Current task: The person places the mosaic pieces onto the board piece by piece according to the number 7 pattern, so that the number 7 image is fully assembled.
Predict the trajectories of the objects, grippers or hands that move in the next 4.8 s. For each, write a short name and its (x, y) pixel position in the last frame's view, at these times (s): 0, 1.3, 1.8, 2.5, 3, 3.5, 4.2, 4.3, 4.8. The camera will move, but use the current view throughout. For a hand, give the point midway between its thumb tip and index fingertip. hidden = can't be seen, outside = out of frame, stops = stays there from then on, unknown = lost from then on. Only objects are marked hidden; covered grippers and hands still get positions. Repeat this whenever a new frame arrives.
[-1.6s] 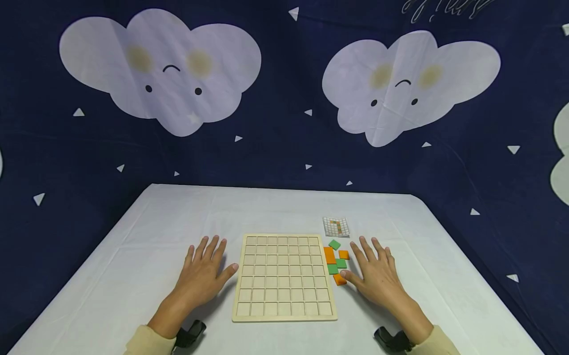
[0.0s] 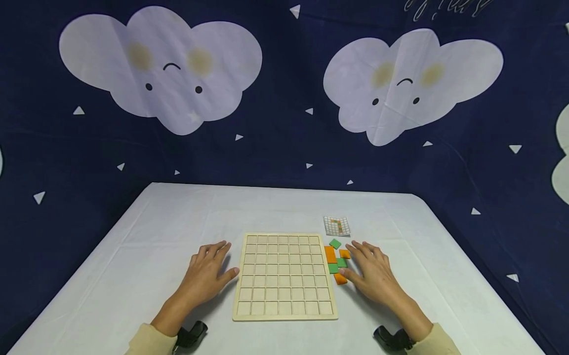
left hand: (235, 257) (240, 261) (241, 263) (243, 265) stops

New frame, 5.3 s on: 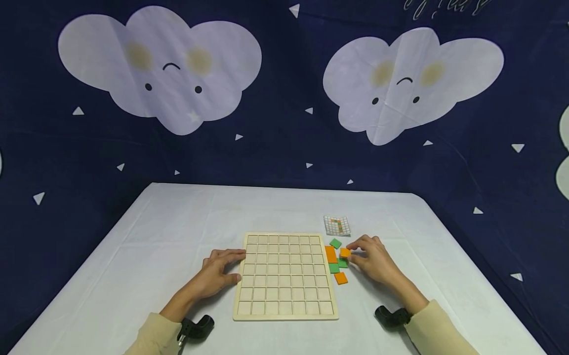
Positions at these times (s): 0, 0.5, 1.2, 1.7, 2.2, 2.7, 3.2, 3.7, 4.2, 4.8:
orange square mosaic tile: (346, 253) (334, 253) (317, 253) (304, 250) (295, 248) (286, 247) (280, 245) (276, 245) stops
right hand: (349, 255) (339, 255) (320, 254) (307, 251) (297, 250) (289, 248) (282, 246) (278, 245) stops

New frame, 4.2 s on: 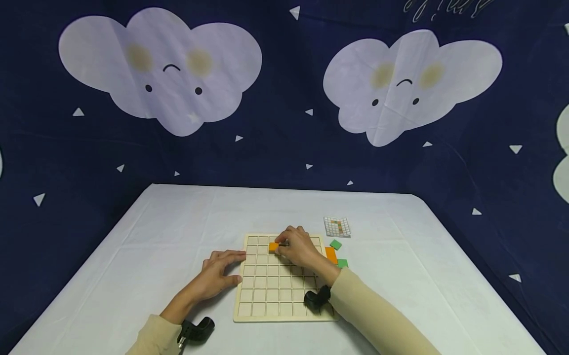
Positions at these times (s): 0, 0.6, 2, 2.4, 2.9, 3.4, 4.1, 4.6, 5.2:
right hand: (276, 248) (275, 250) (290, 245) (307, 243) (328, 241) (333, 243) (335, 244) stops

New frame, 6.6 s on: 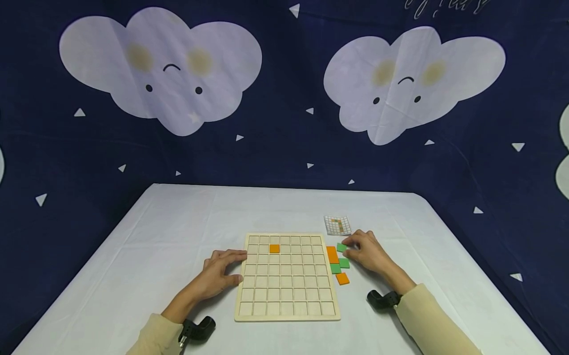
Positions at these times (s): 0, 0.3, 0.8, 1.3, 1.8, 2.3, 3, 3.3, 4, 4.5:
green square mosaic tile: (342, 248) (343, 248) (342, 248) (337, 248) (329, 247) (318, 247) (306, 247) (303, 246) (294, 243) (289, 242)
right hand: (345, 249) (345, 249) (344, 249) (339, 249) (332, 250) (321, 249) (308, 248) (305, 247) (296, 245) (290, 243)

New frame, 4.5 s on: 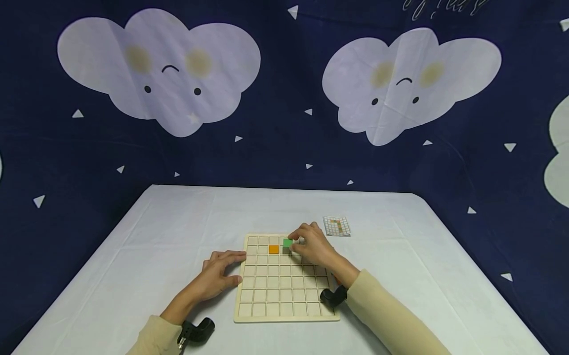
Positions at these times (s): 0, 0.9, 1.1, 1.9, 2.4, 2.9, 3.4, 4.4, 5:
right hand: (290, 244) (287, 247) (287, 248) (286, 251) (286, 249) (290, 247) (298, 246) (327, 258) (337, 271)

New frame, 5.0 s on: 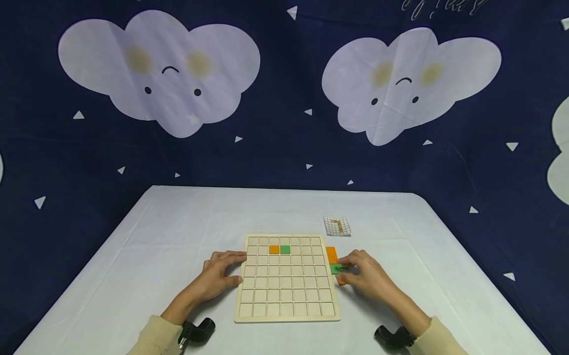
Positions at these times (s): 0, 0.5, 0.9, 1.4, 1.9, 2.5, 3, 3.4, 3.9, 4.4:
orange square mosaic tile: (341, 281) (341, 278) (342, 279) (342, 280) (342, 281) (342, 280) (338, 277) (334, 270) (328, 262) (321, 256)
right hand: (337, 271) (343, 277) (344, 280) (345, 282) (345, 283) (345, 282) (342, 278) (337, 272) (332, 265) (325, 258)

